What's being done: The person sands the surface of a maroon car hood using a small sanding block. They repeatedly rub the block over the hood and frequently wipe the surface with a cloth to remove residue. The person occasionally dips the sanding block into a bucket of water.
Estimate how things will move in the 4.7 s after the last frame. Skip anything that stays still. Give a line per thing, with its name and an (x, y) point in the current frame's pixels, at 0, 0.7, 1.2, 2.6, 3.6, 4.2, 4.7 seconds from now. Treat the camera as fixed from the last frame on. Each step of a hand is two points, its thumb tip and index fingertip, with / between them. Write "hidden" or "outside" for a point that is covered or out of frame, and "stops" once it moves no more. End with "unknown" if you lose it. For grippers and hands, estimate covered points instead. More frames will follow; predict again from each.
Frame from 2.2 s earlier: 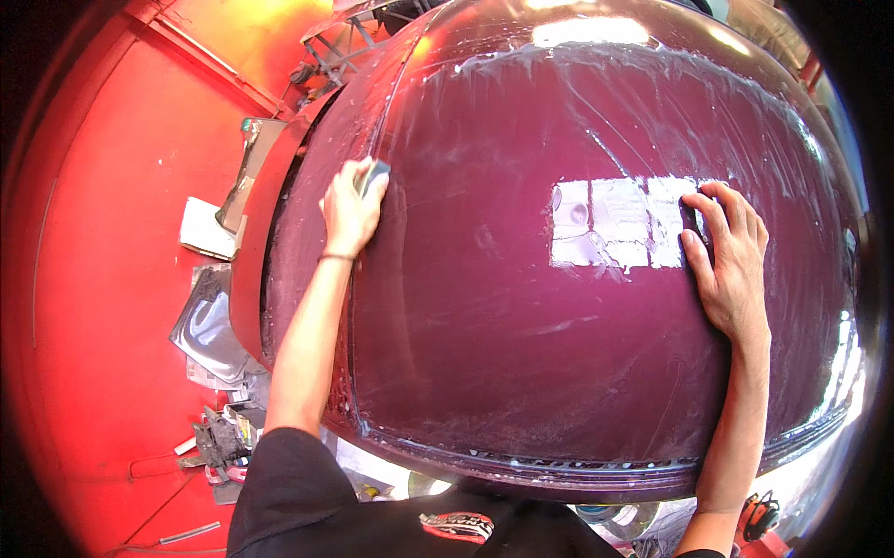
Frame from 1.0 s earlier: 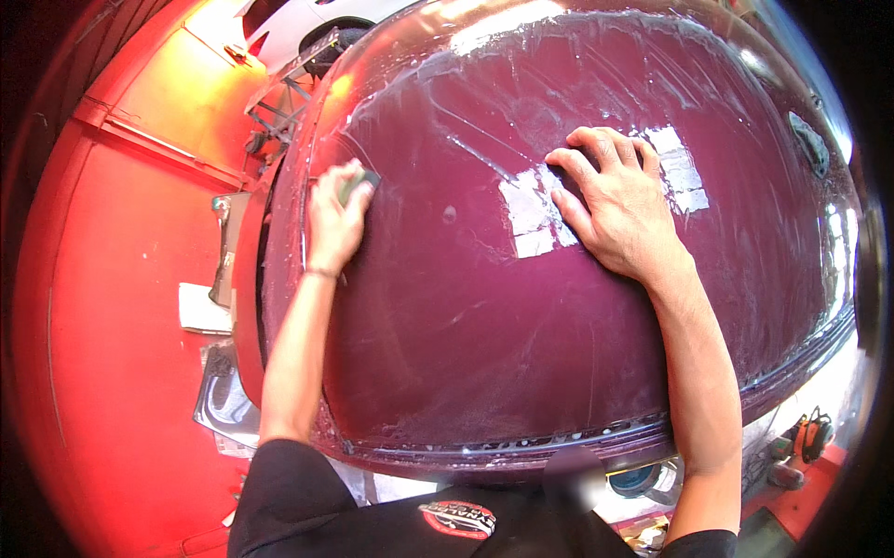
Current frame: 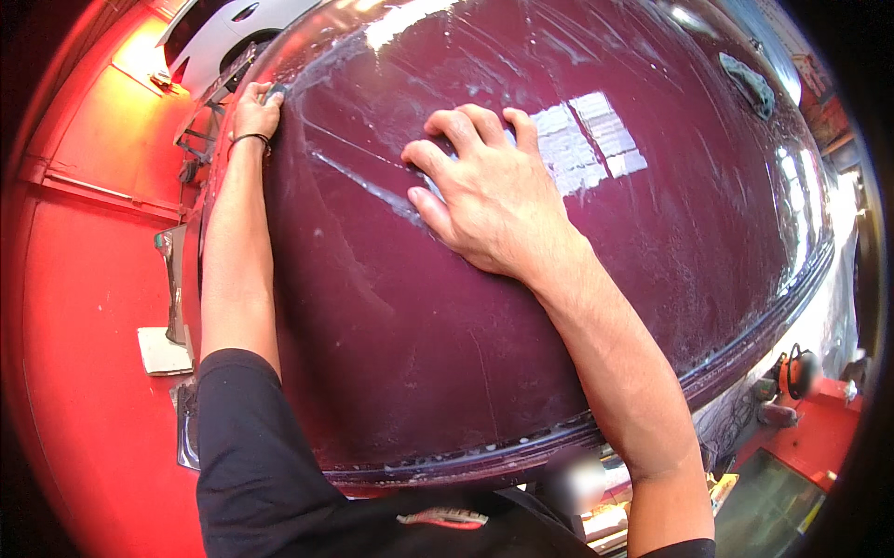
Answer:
small gray-green sanding block: (274, 95) (315, 86) (349, 45) (403, 44) (368, 22) (337, 43) (305, 96)
left hand: (280, 98)/(271, 91) (322, 90)/(312, 76) (353, 54)/(338, 43) (410, 52)/(397, 31) (379, 26)/(368, 15) (345, 49)/(331, 38) (315, 98)/(305, 86)

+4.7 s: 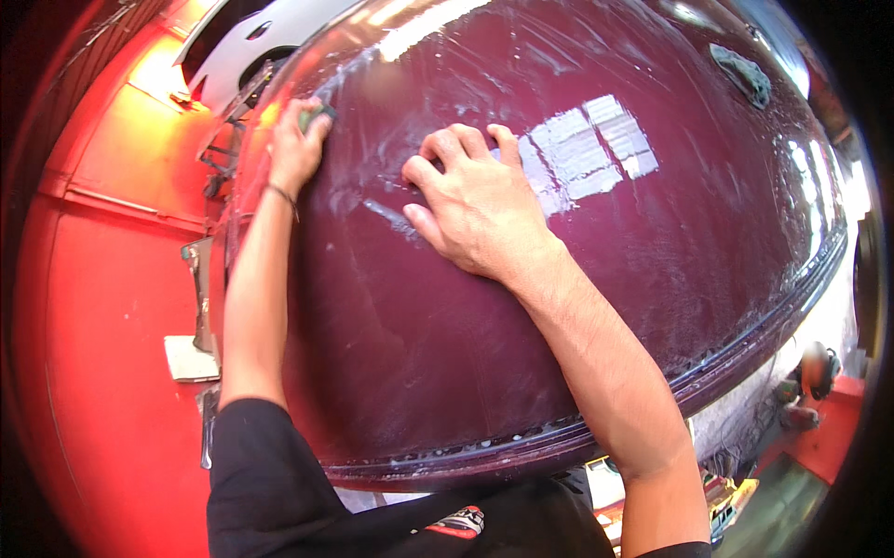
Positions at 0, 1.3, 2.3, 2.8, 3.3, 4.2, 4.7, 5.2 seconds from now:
small gray-green sanding block: (317, 119) (278, 159) (277, 242) (264, 197) (260, 220) (254, 260) (252, 231) (246, 200)
left hand: (326, 121)/(316, 110) (284, 161)/(273, 151) (281, 237)/(270, 220) (268, 196)/(257, 186) (247, 193)/(245, 188) (258, 254)/(249, 245) (255, 231)/(245, 227) (251, 198)/(242, 197)
right hand: (416, 206)/(420, 169) (427, 202)/(426, 172) (435, 197)/(438, 167) (430, 192)/(430, 160) unknown

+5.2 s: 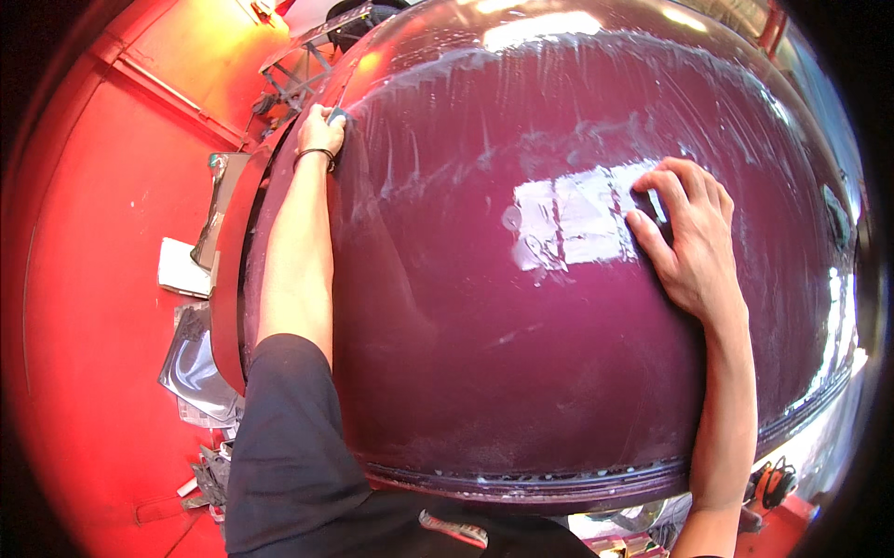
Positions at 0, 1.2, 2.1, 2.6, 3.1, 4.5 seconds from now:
small gray-green sanding block: (335, 119) (454, 67) (546, 157) (570, 73) (564, 30) (515, 78)
left hand: (343, 118)/(331, 114) (466, 71)/(456, 57) (550, 163)/(549, 131) (580, 84)/(574, 63) (573, 38)/(561, 19) (524, 87)/(512, 63)
right hand: (641, 217)/(651, 188) (626, 220)/(636, 193) (618, 212)/(629, 185) (616, 215)/(628, 185) (614, 211)/(628, 179) (623, 214)/(631, 185)

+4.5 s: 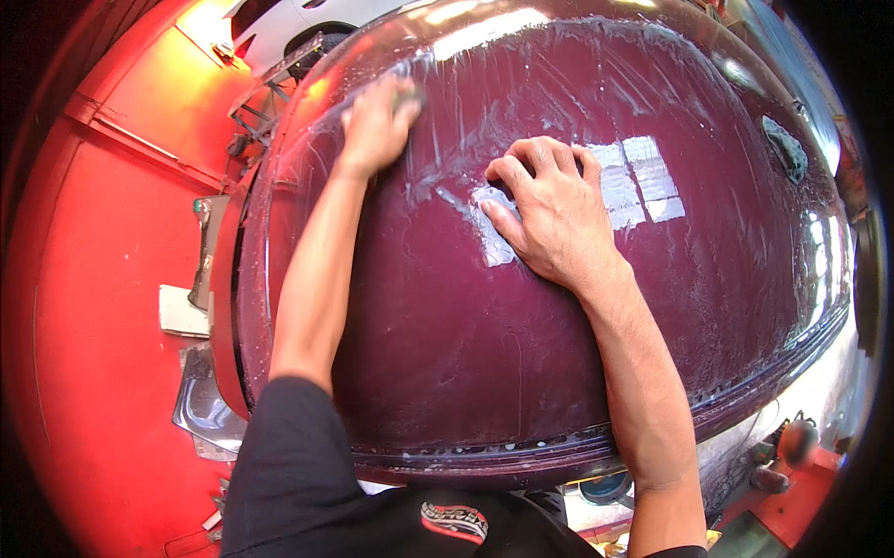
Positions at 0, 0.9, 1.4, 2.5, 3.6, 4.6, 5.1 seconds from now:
small gray-green sanding block: (407, 100) (368, 134) (350, 190) (331, 118) (665, 517) (583, 481) (578, 470)
left hand: (415, 107)/(403, 87) (374, 140)/(364, 121) (354, 191)/(345, 170) (338, 119)/(328, 108) (674, 526)/(694, 501) (534, 476)/(538, 471) (430, 472)/(426, 468)
right hand: (493, 202)/(498, 174) (493, 204)/(498, 175) (492, 203)/(498, 173) (498, 198)/(502, 169) (692, 498)/(667, 489) (587, 473)/(594, 479) (577, 467)/(585, 468)

